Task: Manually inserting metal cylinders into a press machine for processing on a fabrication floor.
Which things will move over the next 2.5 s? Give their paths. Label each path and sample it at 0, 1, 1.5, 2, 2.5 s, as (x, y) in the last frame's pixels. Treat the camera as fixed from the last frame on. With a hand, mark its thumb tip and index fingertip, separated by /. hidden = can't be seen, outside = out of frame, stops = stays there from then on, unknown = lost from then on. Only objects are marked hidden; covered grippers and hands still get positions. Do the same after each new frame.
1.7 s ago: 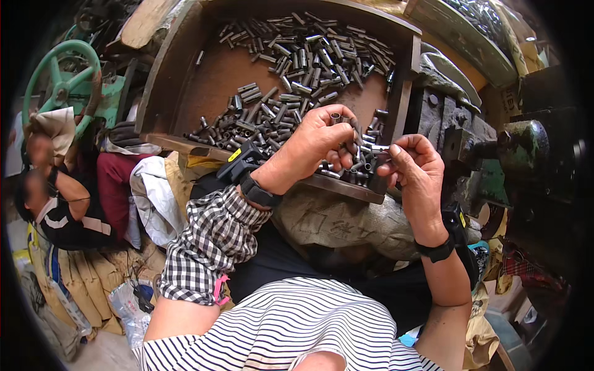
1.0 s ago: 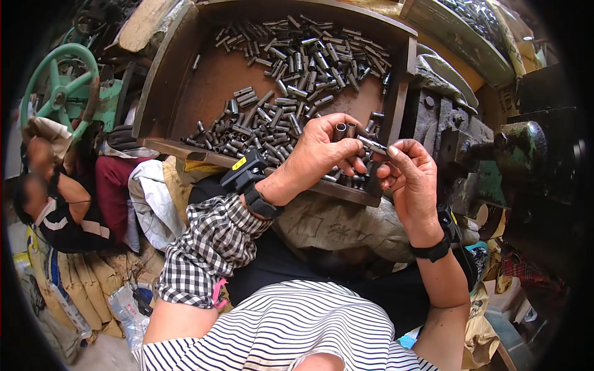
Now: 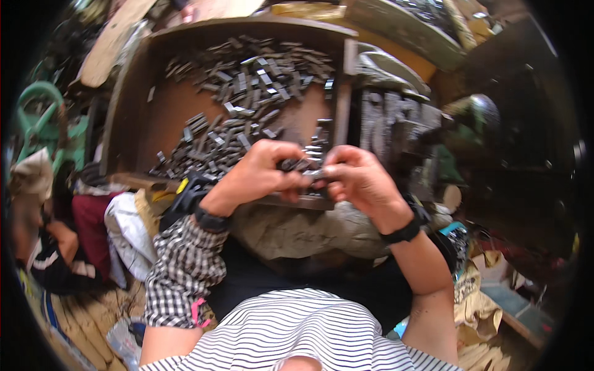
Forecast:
green press handwheel with red plaid cloth: hidden (554, 160) (566, 171) (575, 184) (567, 195)
small metal cylinder: (316, 174) (336, 182) (374, 123) (388, 135) (390, 135)
handful of metal sleeves: (295, 165) (315, 172) (357, 115) (372, 123) (378, 124)
left hand: (308, 180)/(307, 173) (327, 183)/(327, 176) (369, 124)/(365, 127) (381, 131)/(378, 132) (392, 138)/(390, 133)
right hand: (328, 167)/(330, 164) (525, 264)/(530, 242) (534, 245)/(548, 232) unknown

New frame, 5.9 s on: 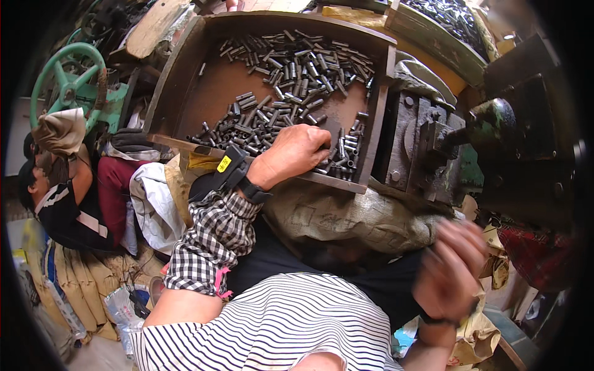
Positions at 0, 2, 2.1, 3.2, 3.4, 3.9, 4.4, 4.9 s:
small metal cylinder: hidden (361, 142) (361, 142) (362, 157) (352, 182) hidden hidden hidden
small metal cylinder: hidden hidden hidden hidden hidden (345, 88) (347, 112) (367, 141)
left hand: (327, 154)/(324, 144) (347, 132)/(355, 134) (347, 132)/(355, 134) (356, 165)/(357, 152) (353, 195)/(358, 174) (299, 110)/(306, 104) (314, 123)/(316, 120) (343, 128)/(336, 129)
right hand: (427, 255)/(437, 244) (377, 138)/(372, 141) (377, 138)/(372, 141) (372, 153)/(372, 157) (362, 173)/(365, 175) (350, 95)/(355, 92) (351, 119)/(359, 112) (364, 150)/(365, 130)

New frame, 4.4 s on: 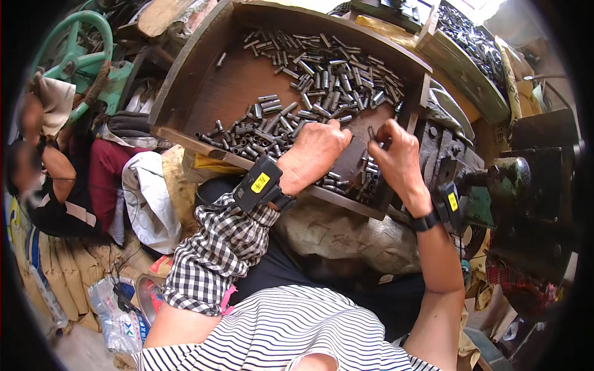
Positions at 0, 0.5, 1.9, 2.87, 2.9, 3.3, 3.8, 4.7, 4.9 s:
small metal cylinder: (372, 134) (391, 171) (391, 172) hidden hidden hidden hidden hidden hidden
handful of metal sleeves: hidden hidden hidden hidden hidden (324, 124) (339, 131) (367, 144) (369, 146)
left hand: (335, 140)/(337, 137) (369, 153)/(360, 152) (384, 166)/(384, 165) (364, 174)/(380, 153) (361, 167)/(373, 147) (335, 134)/(335, 128) (358, 156)/(359, 149) (376, 154)/(379, 153) (379, 157)/(380, 154)
right hand: (375, 143)/(384, 137) (388, 180)/(390, 158) (407, 165)/(403, 176) (395, 162)/(389, 168) (397, 156)/(391, 161) (357, 129)/(352, 122) (391, 180)/(400, 173) (400, 171)/(393, 173) (402, 170)/(395, 173)

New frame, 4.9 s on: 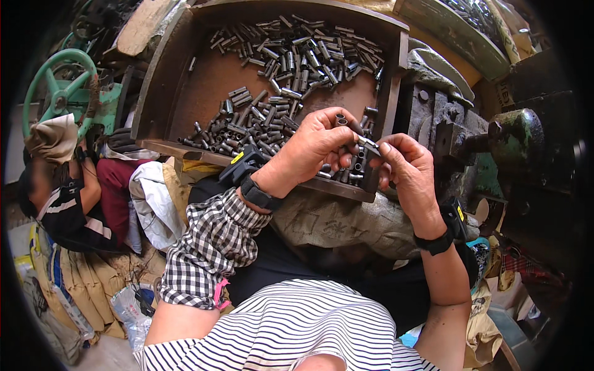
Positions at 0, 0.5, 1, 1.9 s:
small metal cylinder: (369, 146) (376, 148) (384, 158) (369, 153)
handful of metal sleeves: (342, 122) (344, 128) (351, 143) (350, 138)
left hand: (354, 132)/(357, 129) (361, 143)/(363, 135) (370, 159)/(371, 151) (362, 150)/(363, 144)
right hand: (386, 144)/(379, 148) (395, 143)/(390, 147) (402, 153)/(400, 156) (395, 160)/(402, 153)

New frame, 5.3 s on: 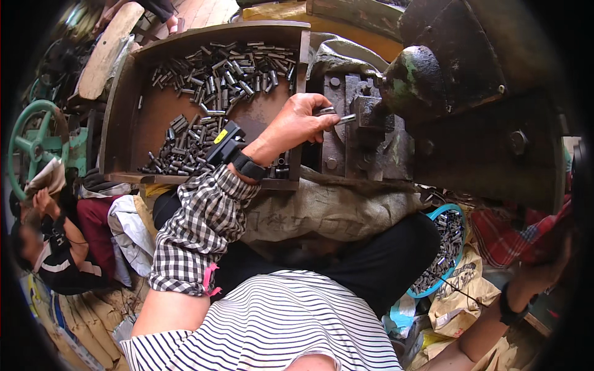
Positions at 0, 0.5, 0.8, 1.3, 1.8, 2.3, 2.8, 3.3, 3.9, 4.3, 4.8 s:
green press handwheel with red plaid cloth: (543, 213) (545, 213) (545, 212) (547, 212) (542, 202) (564, 150) stops
handful of metal sleeves: (325, 111) (347, 115) (351, 115) hidden hidden hidden hidden hidden hidden hidden hidden
small metal cylinder: hidden hidden hidden hidden hidden hidden hidden hidden hidden (260, 120) (278, 139)
left hand: (337, 119)/(335, 115) (342, 114)/(346, 113) (348, 116)/(350, 111) (354, 117)/(355, 112) (266, 138)/(265, 135) (278, 164)/(275, 147) (273, 165)/(271, 158) (265, 165)/(270, 158) (278, 147)/(285, 142) (267, 157)/(268, 158) (271, 145)/(272, 142)

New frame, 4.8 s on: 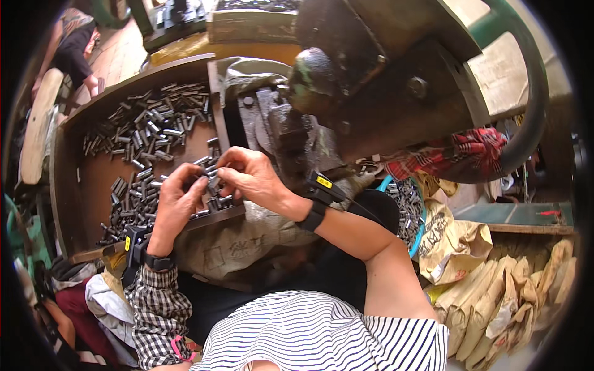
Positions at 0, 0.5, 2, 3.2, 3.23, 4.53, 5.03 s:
small metal cylinder: (211, 172) (209, 167) (220, 177) (205, 195) (201, 189) hidden hidden
left hand: (206, 179)/(206, 176) (204, 175)/(206, 174) (206, 180)/(213, 171) (204, 211)/(210, 189) (192, 203)/(198, 183) (198, 171)/(204, 169) (198, 166)/(204, 164)
right hand: (220, 172)/(219, 170) (212, 167)/(215, 161) (228, 170)/(227, 169) (209, 190)/(207, 184) (209, 183)/(207, 174) (223, 160)/(223, 160) (227, 156)/(228, 163)

